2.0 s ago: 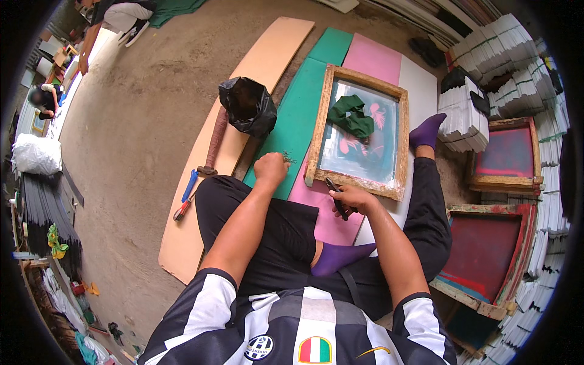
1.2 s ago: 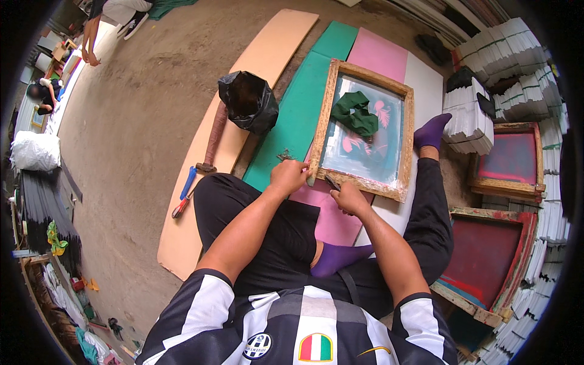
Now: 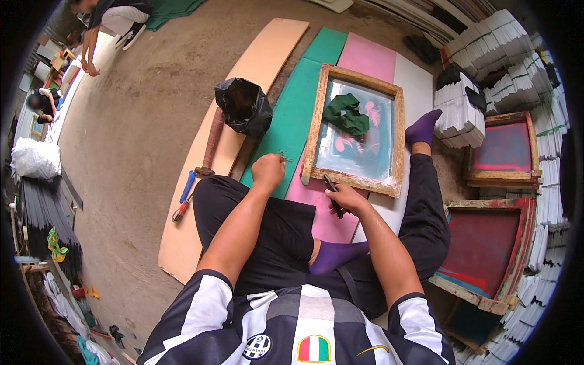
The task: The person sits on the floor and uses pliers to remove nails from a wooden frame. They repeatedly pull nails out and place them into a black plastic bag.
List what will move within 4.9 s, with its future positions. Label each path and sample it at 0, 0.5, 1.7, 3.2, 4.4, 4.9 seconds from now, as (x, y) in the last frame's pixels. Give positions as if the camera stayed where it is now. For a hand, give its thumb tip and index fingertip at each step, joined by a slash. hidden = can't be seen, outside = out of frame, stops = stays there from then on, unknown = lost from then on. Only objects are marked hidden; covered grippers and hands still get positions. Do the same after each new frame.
left hand: (285, 163)/(279, 164) (289, 167)/(279, 168) (298, 168)/(287, 171) (288, 164)/(284, 163) (306, 173)/(301, 168) (307, 178)/(309, 176)
right hand: (326, 192)/(329, 196) (329, 186)/(333, 192) (329, 183)/(331, 190) (327, 187)/(330, 193) (323, 189)/(328, 194) (317, 201)/(317, 199)

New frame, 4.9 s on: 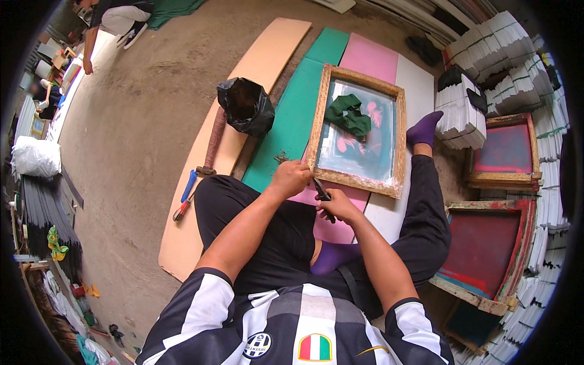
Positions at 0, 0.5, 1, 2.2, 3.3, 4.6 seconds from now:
black metal pliers: (324, 198) (336, 192) (339, 186) (319, 201) (331, 191) (326, 186)
left hand: (308, 178)/(310, 177) (287, 164)/(277, 165) (309, 177)/(305, 168) (303, 176)/(304, 175) (303, 171)/(297, 174) (305, 175)/(299, 174)
right hand: (318, 201)/(319, 199) (329, 189)/(332, 192) (330, 185)/(335, 191) (313, 201)/(315, 203) (320, 186)/(325, 195) (328, 191)/(331, 189)

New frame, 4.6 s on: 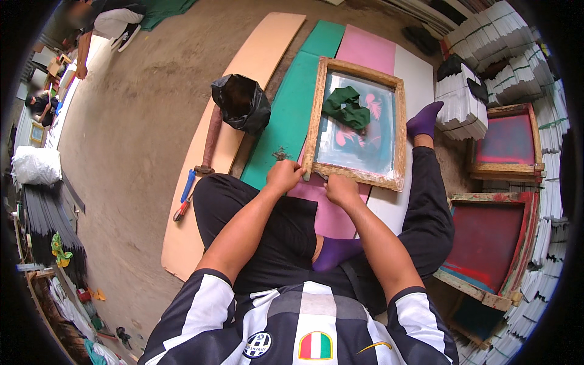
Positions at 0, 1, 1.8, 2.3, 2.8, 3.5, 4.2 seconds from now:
left hand: (305, 170)/(299, 169) (299, 168)/(298, 166) (295, 161)/(286, 163) (299, 162)/(289, 165) (301, 161)/(291, 166) (306, 168)/(297, 169) (305, 167)/(295, 168)
right hand: (329, 185)/(332, 184) (314, 191)/(321, 193) (321, 186)/(328, 187) (321, 184)/(328, 187) (317, 181)/(324, 194) (318, 188)/(326, 189) (319, 192)/(325, 191)

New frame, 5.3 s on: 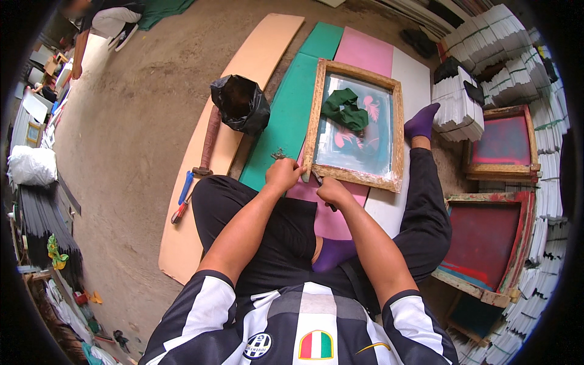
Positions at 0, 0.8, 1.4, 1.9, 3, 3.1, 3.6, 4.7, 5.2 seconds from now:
black metal pliers: (324, 190) (317, 184) (319, 192) (316, 193) (315, 183) (313, 183) (312, 187) stops
left hand: (305, 169)/(295, 170) (304, 168)/(294, 170) (306, 177)/(306, 174) (283, 160)/(278, 159) (291, 162)/(285, 163) (291, 162)/(285, 164) (299, 166)/(292, 166) (304, 171)/(300, 168) (304, 172)/(300, 168)
right hand: (320, 192)/(323, 194) (314, 186)/(320, 189) (314, 195)/(315, 195) (309, 188)/(311, 193) (312, 189)/(312, 191) (311, 189)/(311, 190) (308, 191)/(307, 193) stops

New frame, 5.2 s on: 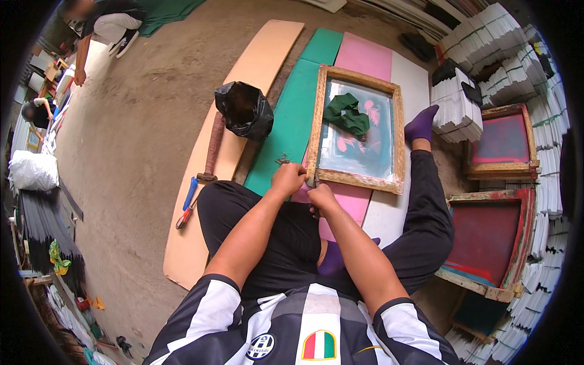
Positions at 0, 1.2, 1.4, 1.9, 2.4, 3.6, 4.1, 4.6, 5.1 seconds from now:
black metal pliers: (316, 193) (312, 188) (314, 190) (315, 190) (284, 184) (318, 194) (318, 186) (315, 186) (311, 191)
left hand: (307, 177)/(303, 173) (303, 176)/(300, 172) (305, 175)/(302, 172) (308, 169)/(305, 167) (278, 156)/(279, 162) (305, 175)/(303, 166) (307, 176)/(305, 167) (305, 175)/(303, 167) (304, 170)/(300, 170)
right hand: (311, 194)/(310, 197) (310, 196)/(310, 191) (308, 196)/(306, 193) (308, 197)/(306, 191) (278, 185)/(276, 183) (310, 191)/(314, 194) (317, 192)/(317, 192) (314, 192)/(313, 188) (305, 197)/(301, 193)

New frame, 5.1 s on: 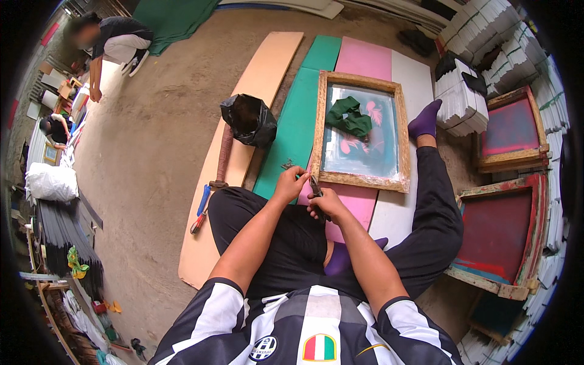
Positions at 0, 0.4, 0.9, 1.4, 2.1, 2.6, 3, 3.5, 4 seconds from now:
black metal pliers: (317, 194) (328, 198) (330, 196) (329, 193) (314, 194) (312, 199) (331, 196) (337, 193) (331, 189)
left hand: (309, 174)/(306, 174) (290, 171)/(285, 174) (299, 171)/(293, 173) (301, 170)/(297, 173) (311, 177)/(309, 183) (308, 175)/(303, 183) (299, 167)/(294, 166) (312, 178)/(310, 170) (313, 178)/(310, 170)
right hand: (311, 200)/(308, 197) (321, 194)/(320, 193) (323, 191)/(321, 195) (322, 193)/(323, 201) (312, 201)/(316, 200) (309, 206)/(307, 202) (327, 193)/(325, 195) (333, 192)/(332, 196) (328, 194)/(335, 200)

